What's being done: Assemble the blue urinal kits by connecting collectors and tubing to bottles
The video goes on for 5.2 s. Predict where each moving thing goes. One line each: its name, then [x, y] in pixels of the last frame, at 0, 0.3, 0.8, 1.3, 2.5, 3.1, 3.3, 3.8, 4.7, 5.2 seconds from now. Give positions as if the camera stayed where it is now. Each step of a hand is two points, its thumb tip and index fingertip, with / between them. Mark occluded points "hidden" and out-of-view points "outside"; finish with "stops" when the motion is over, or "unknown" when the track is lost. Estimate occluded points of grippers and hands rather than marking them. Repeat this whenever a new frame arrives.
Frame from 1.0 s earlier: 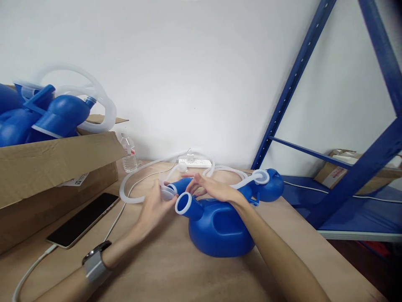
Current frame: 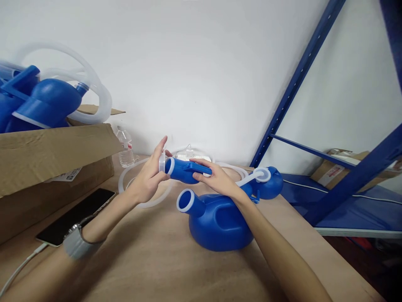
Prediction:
small blue collector with handle: [187, 170] [188, 169] [187, 173] [193, 173] [204, 175] [199, 180] [196, 180] [195, 181] [198, 182] [197, 185]
translucent cap with strap: [162, 164] [164, 165] [169, 168] [172, 171] [182, 187] [172, 182] [170, 182] [170, 180] [172, 185] [173, 188]
left hand: [167, 172]/[168, 139] [162, 170]/[175, 146] [188, 178]/[181, 145] [186, 171]/[177, 141] [188, 185]/[198, 169] [188, 174]/[193, 168] [184, 172]/[185, 181] [180, 174]/[175, 178] [187, 174]/[193, 176] [189, 176]/[193, 183]
right hand: [191, 174]/[187, 159] [192, 169]/[190, 160] [191, 172]/[186, 164] [196, 168]/[190, 160] [199, 165]/[206, 163] [192, 174]/[199, 172] [194, 173]/[199, 173] [192, 173]/[196, 177] [194, 172]/[198, 180] [201, 171]/[202, 183]

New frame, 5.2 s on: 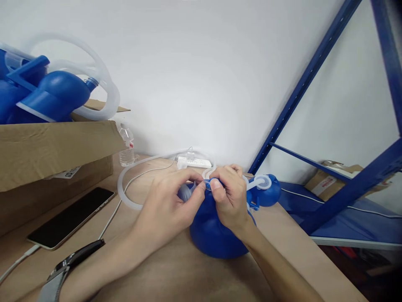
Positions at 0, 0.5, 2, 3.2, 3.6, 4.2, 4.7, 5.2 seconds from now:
small blue collector with handle: [207, 191] [207, 187] [192, 190] [197, 196] [196, 197] [196, 194] [195, 195] [195, 197]
translucent cap with strap: [185, 193] [192, 208] [177, 206] [182, 223] [178, 222] [167, 223] [169, 229] [174, 228]
left hand: [203, 182]/[206, 189] [205, 178]/[209, 188] [205, 186]/[203, 195] [211, 201]/[205, 208] [209, 199]/[206, 208] [205, 200]/[203, 210] [205, 200]/[206, 210] [214, 197]/[211, 206]
right hand: [213, 177]/[212, 189] [217, 178]/[217, 191] [211, 176]/[204, 182] [212, 180]/[214, 197] [208, 176]/[210, 191] [203, 199]/[197, 192] [202, 197]/[192, 183] [212, 188]/[205, 196]

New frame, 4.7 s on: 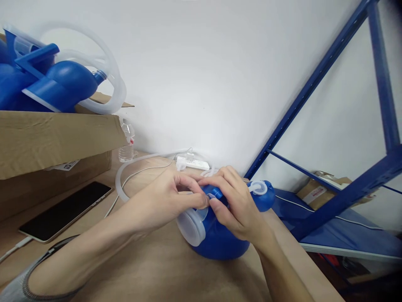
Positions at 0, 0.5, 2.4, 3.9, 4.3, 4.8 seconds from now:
large blue urinal bottle: [219, 235] [219, 235] [210, 229] [209, 224] [209, 224] [211, 228]
small blue collector with handle: [212, 196] [212, 198] [163, 199] [158, 178] stops
translucent cap with strap: [191, 226] [193, 225] [157, 181] [146, 179] stops
white corrugated tube with connector cap: [118, 176] [118, 176] [118, 176] [105, 233] [98, 254] [58, 293]
left hand: [209, 201]/[210, 211] [219, 199]/[215, 208] [168, 191]/[161, 181] [163, 155]/[162, 160] [180, 149]/[180, 152] [182, 177]/[181, 187]
right hand: [206, 198]/[196, 184] [216, 190]/[209, 198] [199, 218]/[200, 200] [155, 170]/[157, 159] [140, 201]/[143, 187] [192, 212]/[196, 189]

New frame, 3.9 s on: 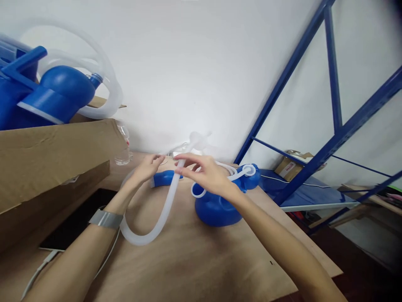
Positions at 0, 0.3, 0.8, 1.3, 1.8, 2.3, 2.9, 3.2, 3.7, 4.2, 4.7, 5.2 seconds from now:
large blue urinal bottle: [217, 206] [217, 206] [221, 208] [220, 209] [221, 213] [223, 209] [223, 211] stops
white corrugated tube with connector cap: [128, 232] [126, 251] [101, 289] [117, 282] [128, 276] [122, 272] [121, 267] [116, 257] [125, 253] [114, 254] [114, 251] [110, 253]
left hand: [168, 154]/[165, 159] [193, 148]/[186, 150] [194, 172]/[192, 180] unknown
right hand: [174, 170]/[171, 160] [164, 197]/[160, 185] [204, 199]/[202, 180] [199, 203]/[195, 182] [198, 209]/[192, 181] [203, 217]/[196, 181] [206, 200]/[196, 181] [202, 200]/[196, 180] [199, 204]/[193, 186] [199, 204]/[198, 179] [198, 205]/[197, 181] [197, 206]/[195, 187]

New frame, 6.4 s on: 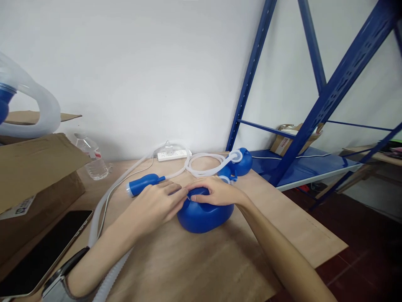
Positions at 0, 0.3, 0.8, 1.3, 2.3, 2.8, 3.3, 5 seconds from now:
large blue urinal bottle: [205, 210] [206, 209] [206, 209] [206, 210] [204, 210] [203, 209] [202, 209] [226, 209]
white corrugated tube with connector cap: [109, 279] [111, 279] [111, 283] [115, 286] [101, 291] [101, 294] [96, 298] outside
left hand: [184, 198]/[188, 192] [181, 196]/[187, 196] [180, 198]/[185, 200] [181, 198]/[185, 200] [183, 204]/[188, 197] [184, 205]/[187, 199] [183, 205]/[190, 190] unknown
right hand: [190, 199]/[181, 192] [190, 193]/[182, 194] [189, 191]/[182, 193] [187, 190]/[187, 194] [187, 192]/[189, 195] [188, 192]/[188, 195] [186, 192]/[184, 189] [161, 167]/[163, 169]

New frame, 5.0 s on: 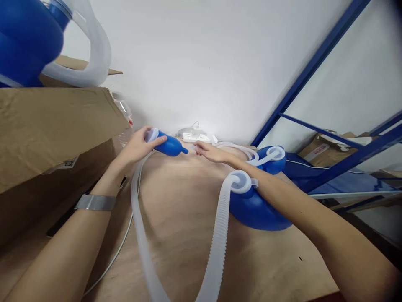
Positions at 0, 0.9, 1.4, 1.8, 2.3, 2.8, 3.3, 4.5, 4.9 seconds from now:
small blue collector with handle: hidden [168, 141] [170, 165] [182, 175] [188, 183] [181, 181] [189, 182] [190, 177] [172, 145]
translucent cap with strap: hidden [150, 127] [168, 143] [181, 150] [188, 156] [189, 150] [191, 152] [189, 148] hidden
white corrugated tube with connector cap: [147, 264] [157, 250] [157, 243] [158, 240] [159, 242] [160, 241] [160, 240] [159, 236] [154, 238]
right hand: [195, 148]/[193, 151] [202, 152]/[199, 153] [201, 150]/[200, 143] [202, 148]/[202, 143] [201, 149]/[201, 143] [200, 152]/[198, 147] [200, 154]/[200, 151] [202, 154]/[196, 148] [205, 148]/[200, 148]

